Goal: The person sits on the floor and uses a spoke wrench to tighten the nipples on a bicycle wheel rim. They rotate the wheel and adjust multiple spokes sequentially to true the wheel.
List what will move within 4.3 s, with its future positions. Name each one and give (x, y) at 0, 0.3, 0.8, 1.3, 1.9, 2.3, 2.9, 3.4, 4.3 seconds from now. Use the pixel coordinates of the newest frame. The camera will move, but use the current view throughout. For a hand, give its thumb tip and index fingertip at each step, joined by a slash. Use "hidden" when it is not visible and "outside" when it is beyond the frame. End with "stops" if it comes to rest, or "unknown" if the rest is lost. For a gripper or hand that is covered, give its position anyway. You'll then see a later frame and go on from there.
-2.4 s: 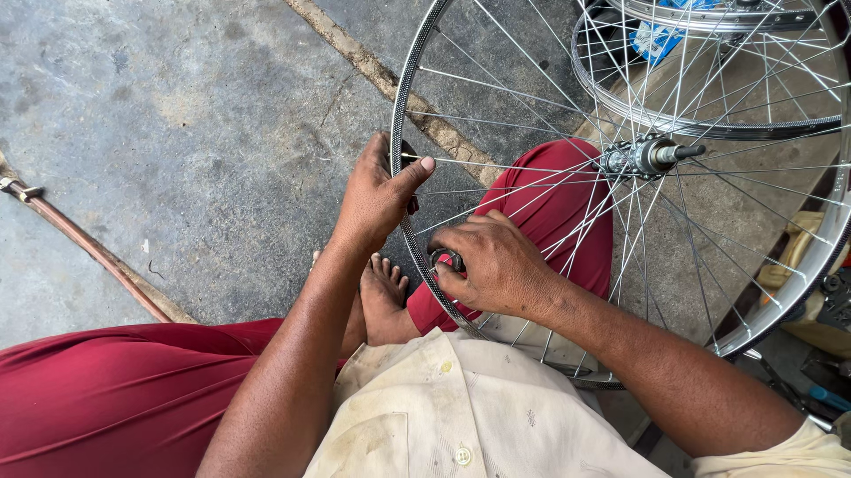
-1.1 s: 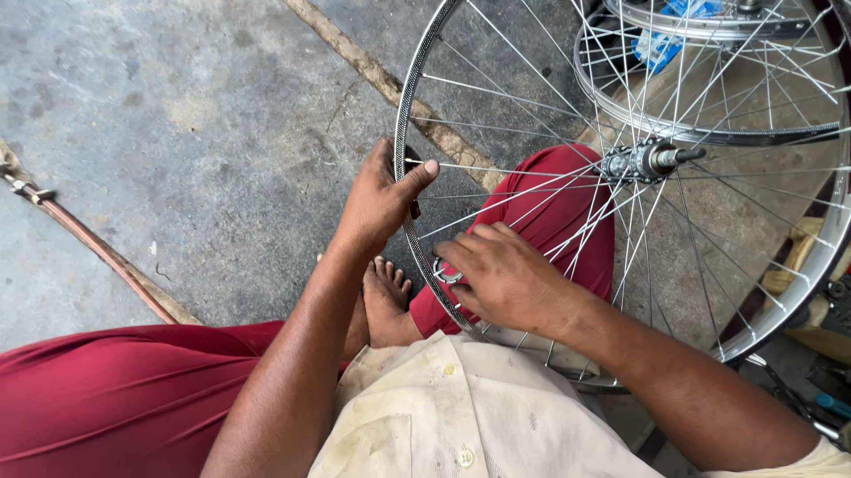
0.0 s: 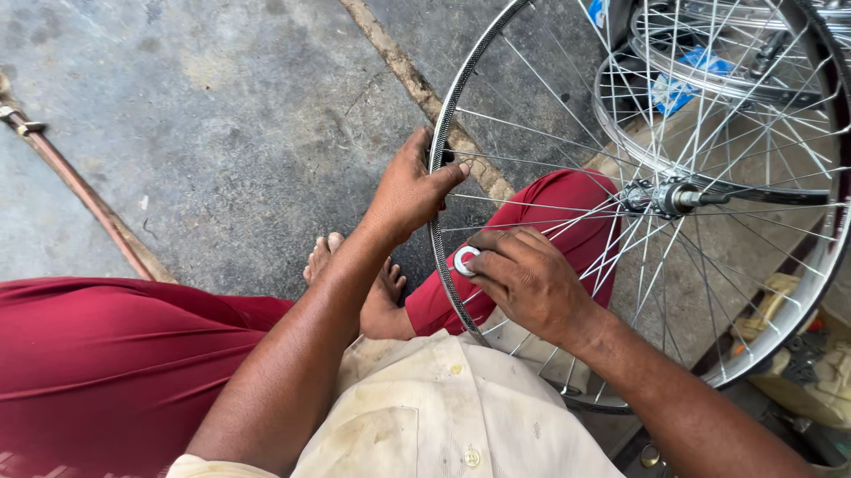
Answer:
right hand: (470, 281)/(469, 263) (460, 275)/(463, 246) (462, 285)/(460, 248) (467, 283)/(461, 245) (471, 269)/(460, 245) (457, 271)/(457, 249) (458, 266)/(464, 244) (459, 274)/(460, 247) (471, 263)/(464, 246)

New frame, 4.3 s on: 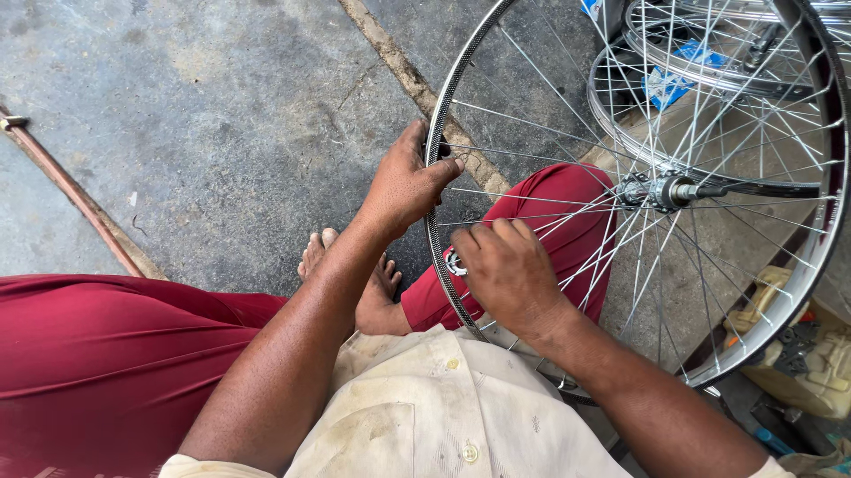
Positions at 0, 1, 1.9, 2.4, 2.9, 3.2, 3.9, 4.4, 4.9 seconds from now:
round metal spoke wrench: (457, 262) (460, 276) (462, 281) (460, 279) (478, 297) (497, 272) (470, 282) stops
left hand: (458, 163)/(441, 144) (458, 161)/(434, 152) (462, 164)/(434, 160) (461, 164)/(435, 160) (458, 159)/(432, 161) (460, 163)/(433, 166) (466, 164)/(440, 158) stops
right hand: (467, 256)/(459, 240) (465, 277)/(461, 265) (467, 300)/(470, 264) (459, 297)/(461, 258) (484, 308)/(483, 283) (511, 283)/(506, 259) (471, 285)/(469, 254) (468, 283)/(472, 263) (467, 277)/(471, 267)

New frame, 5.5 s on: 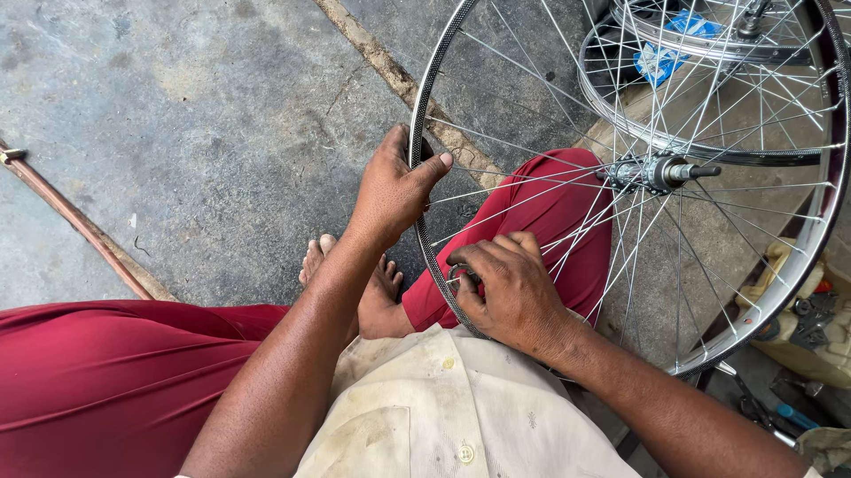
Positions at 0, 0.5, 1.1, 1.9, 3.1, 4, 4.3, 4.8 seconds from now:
left hand: (451, 157)/(425, 154) (450, 158)/(424, 153) (450, 158)/(425, 154) (449, 159)/(424, 156) (430, 187)/(422, 179) stops
right hand: (459, 281)/(456, 259) (466, 291)/(458, 267) (466, 300)/(472, 267) (473, 295)/(465, 276) (452, 275)/(446, 248) (452, 277)/(443, 249) (444, 267)/(448, 258) (447, 277)/(446, 255)

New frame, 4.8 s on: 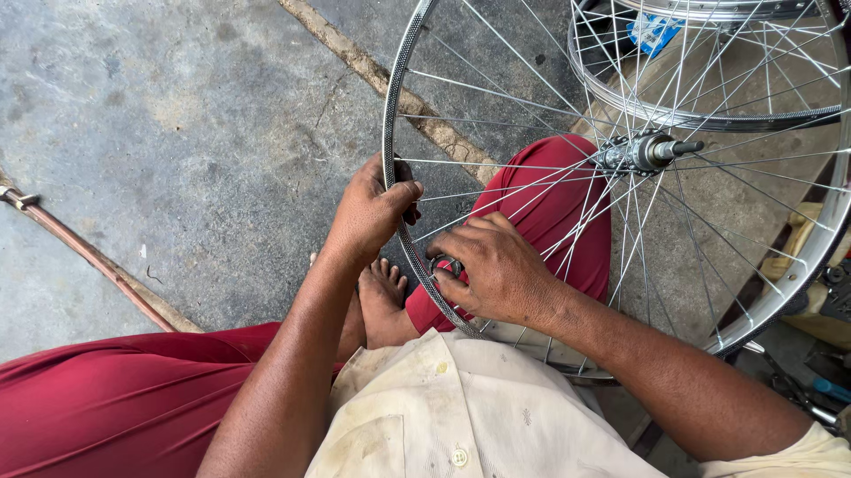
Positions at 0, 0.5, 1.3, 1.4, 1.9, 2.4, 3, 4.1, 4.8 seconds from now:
round metal spoke wrench: (445, 267) (444, 269) (444, 271) (440, 270) (477, 270) (443, 271) (449, 270) (446, 274) (441, 271)
left hand: (417, 186)/(408, 177) (419, 186)/(409, 178) (419, 187)/(409, 178) (421, 187)/(410, 178) (423, 164)/(401, 165) (423, 168)/(402, 160) stops
right hand: (439, 279)/(437, 256) (444, 279)/(435, 254) (451, 291)/(438, 253) (454, 292)/(443, 256) (493, 287)/(481, 277) (452, 277)/(444, 258) (445, 277)/(448, 250) (452, 287)/(443, 263) (453, 278)/(437, 257)

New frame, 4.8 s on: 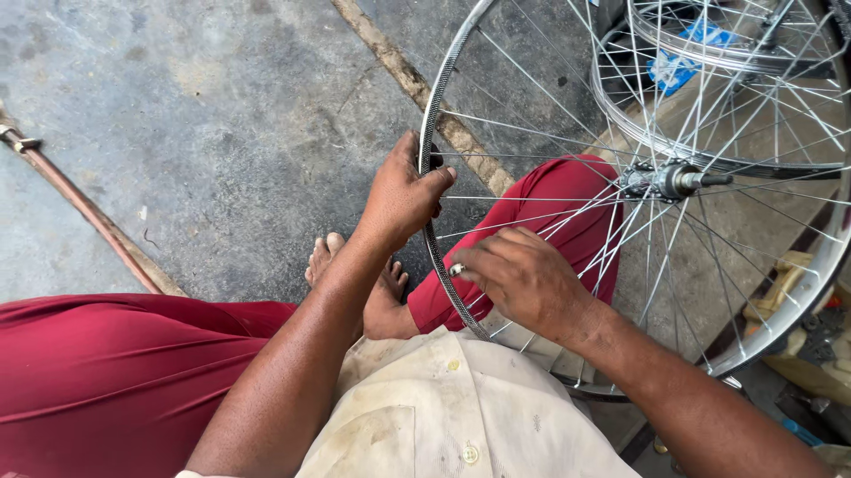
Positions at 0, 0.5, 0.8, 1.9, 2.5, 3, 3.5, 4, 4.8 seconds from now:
round metal spoke wrench: (457, 270) (460, 273) (465, 273) (464, 269) (469, 270) (469, 271) (468, 271) (477, 314) (475, 273)
right hand: (468, 278)/(456, 255) (458, 276)/(466, 257) (466, 283)/(459, 249) (477, 280)/(472, 251) (470, 282)/(465, 248) (474, 282)/(468, 247) (473, 274)/(465, 246) (494, 319)/(472, 289) (486, 280)/(480, 262)

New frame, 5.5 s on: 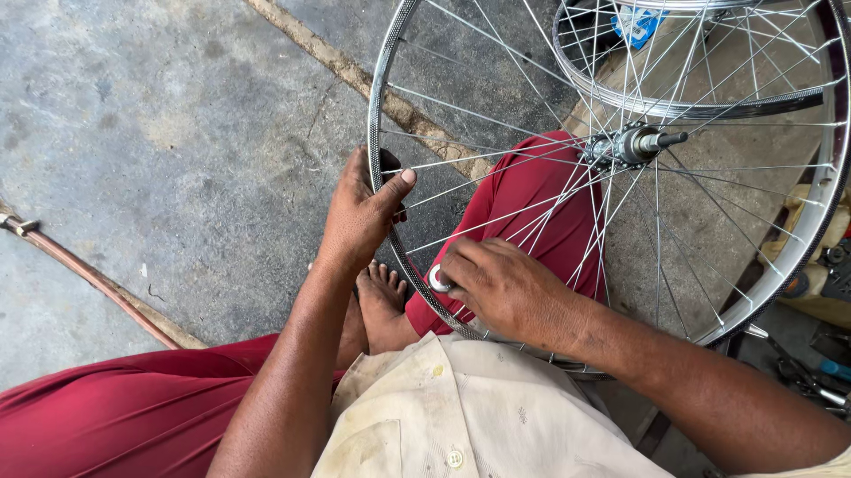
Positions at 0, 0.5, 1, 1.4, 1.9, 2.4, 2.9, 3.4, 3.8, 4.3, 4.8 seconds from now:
round metal spoke wrench: (440, 278) (440, 280) (477, 326) (474, 263) (443, 276) (444, 277) (447, 273) (453, 274) (445, 273) (443, 275) (454, 250)
right hand: (448, 298)/(444, 271) (453, 303)/(441, 262) (476, 313)/(472, 304) (489, 268)/(477, 249) (454, 289)/(451, 266) (456, 298)/(445, 266) (455, 301)/(449, 270) (459, 293)/(452, 253) (452, 299)/(452, 276) (456, 301)/(445, 264) (467, 265)/(456, 244)

